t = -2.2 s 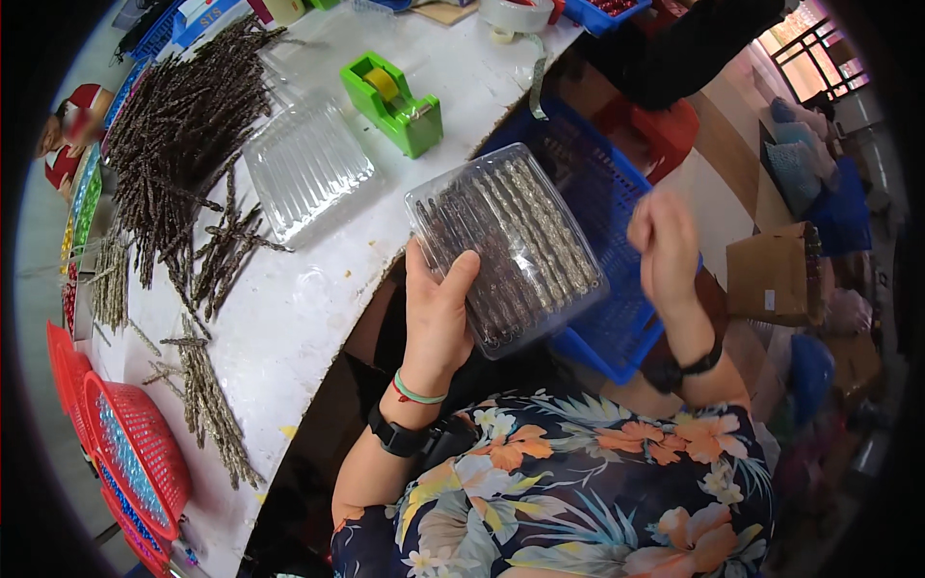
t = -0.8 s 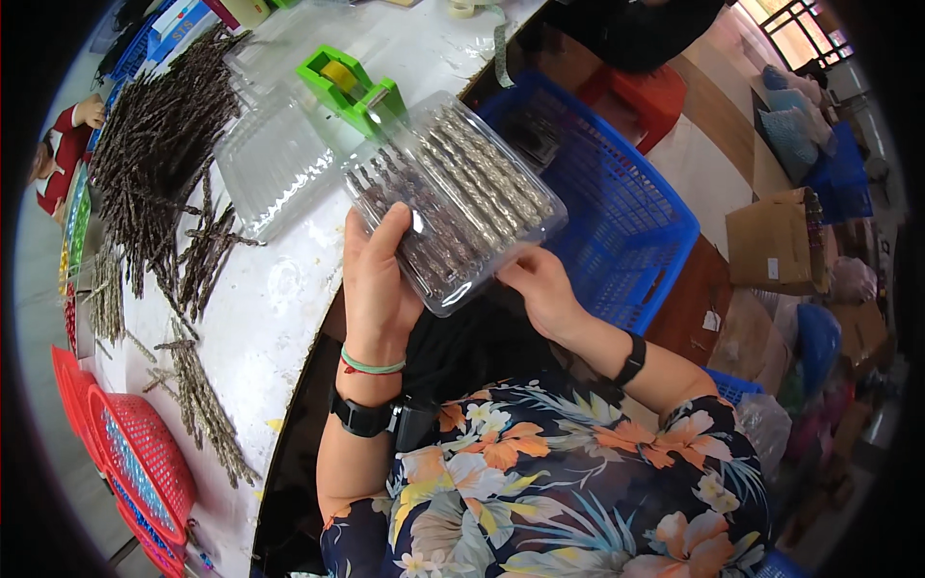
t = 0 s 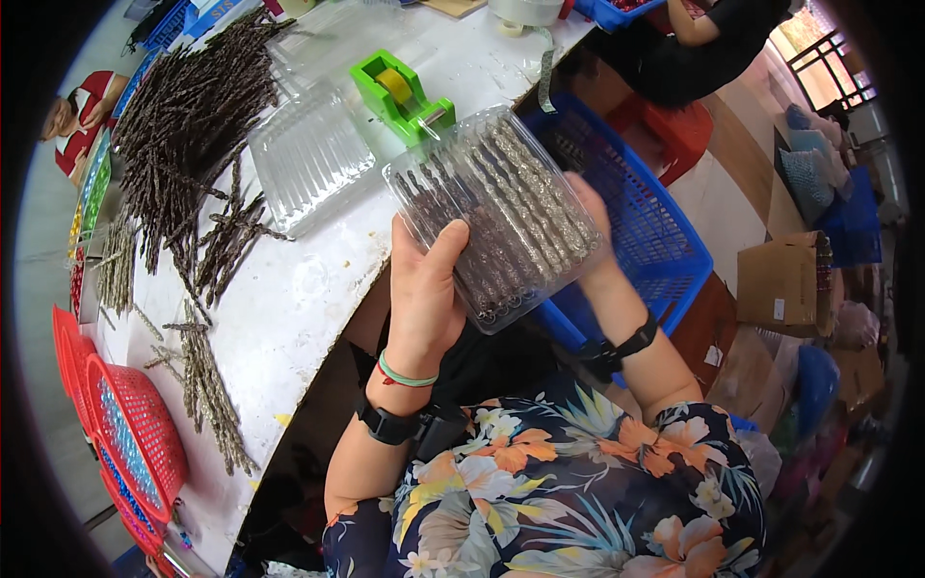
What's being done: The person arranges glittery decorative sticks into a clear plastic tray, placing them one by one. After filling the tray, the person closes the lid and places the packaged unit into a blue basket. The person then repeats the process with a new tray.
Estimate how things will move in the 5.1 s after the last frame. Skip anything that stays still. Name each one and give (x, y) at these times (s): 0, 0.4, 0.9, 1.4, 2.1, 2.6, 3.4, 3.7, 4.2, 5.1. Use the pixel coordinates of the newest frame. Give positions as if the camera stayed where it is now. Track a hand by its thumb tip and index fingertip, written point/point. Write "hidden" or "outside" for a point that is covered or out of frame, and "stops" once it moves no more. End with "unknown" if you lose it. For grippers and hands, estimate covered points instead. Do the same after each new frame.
clear plastic tray filled with glitter sticks: (494, 217) (491, 227) (479, 237) (493, 249) (491, 259) (487, 266) (499, 339) (518, 330) (541, 237) (503, 220)
left hand: (459, 222)/(448, 190) (459, 231)/(443, 203) (454, 241)/(435, 205) (479, 258)/(447, 221) (478, 268)/(449, 234) (474, 266)/(438, 228) (490, 365)/(504, 362) (484, 351)/(495, 336) (529, 264)/(496, 227) (341, 315)/(339, 293)
right hand: (552, 183)/(538, 173) (466, 122)/(449, 100) (440, 131)/(426, 112) (428, 131)/(418, 115) (427, 139)/(441, 143) (434, 149)/(444, 147) (559, 288)/(547, 240) (609, 365)/(554, 206) (572, 292)/(535, 284) (513, 242)/(506, 246)

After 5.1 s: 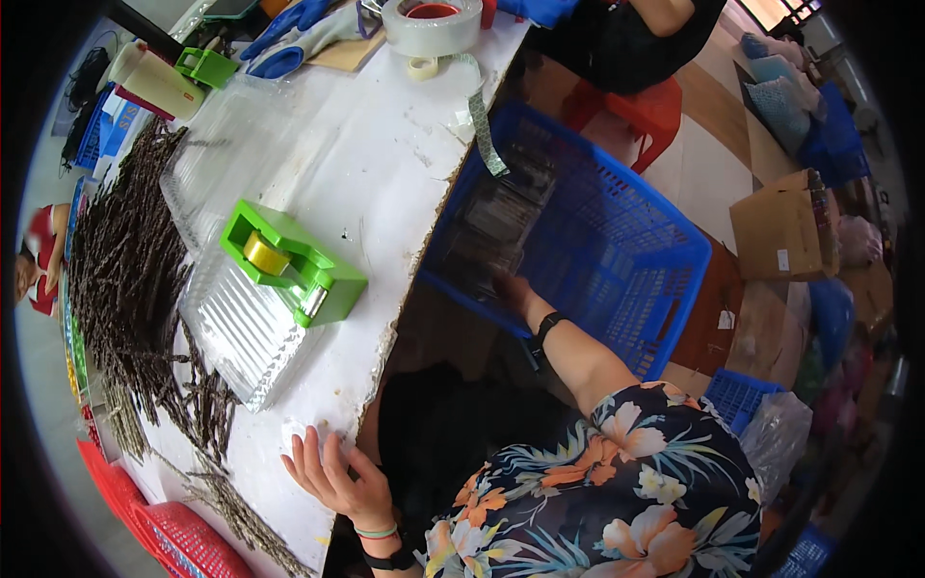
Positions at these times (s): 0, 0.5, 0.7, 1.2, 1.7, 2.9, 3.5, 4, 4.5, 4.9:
empty clear ribbed plastic tray: (246, 321) (246, 321) (246, 321) (246, 321) (246, 321) (242, 324) (232, 327) (221, 324) stops
left hand: (338, 451)/(328, 434) (346, 454)/(334, 438) (348, 451)/(334, 433) (364, 452)/(341, 440) (291, 546)/(277, 542) (271, 426)/(272, 420) (239, 427)/(248, 401) (233, 429)/(234, 399) (233, 424)/(236, 392) (245, 419)/(244, 395)
right hand: (494, 274)/(489, 277) (479, 289)/(480, 283) (496, 286)/(499, 282) (483, 296)/(478, 291) (333, 392)/(311, 396) (287, 425)/(256, 409) (267, 436)/(228, 403) (258, 430)/(227, 392) (264, 424)/(224, 380) (261, 419)/(214, 397)

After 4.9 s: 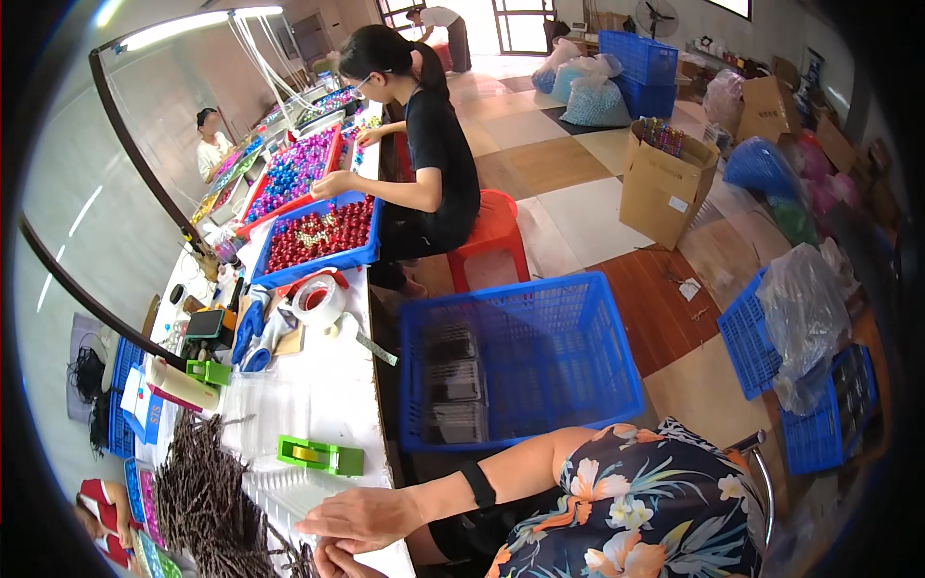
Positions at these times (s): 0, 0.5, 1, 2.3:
right hand: (338, 547)/(300, 523) (332, 540)/(293, 517) (328, 537)/(311, 527) (343, 511)/(314, 507)

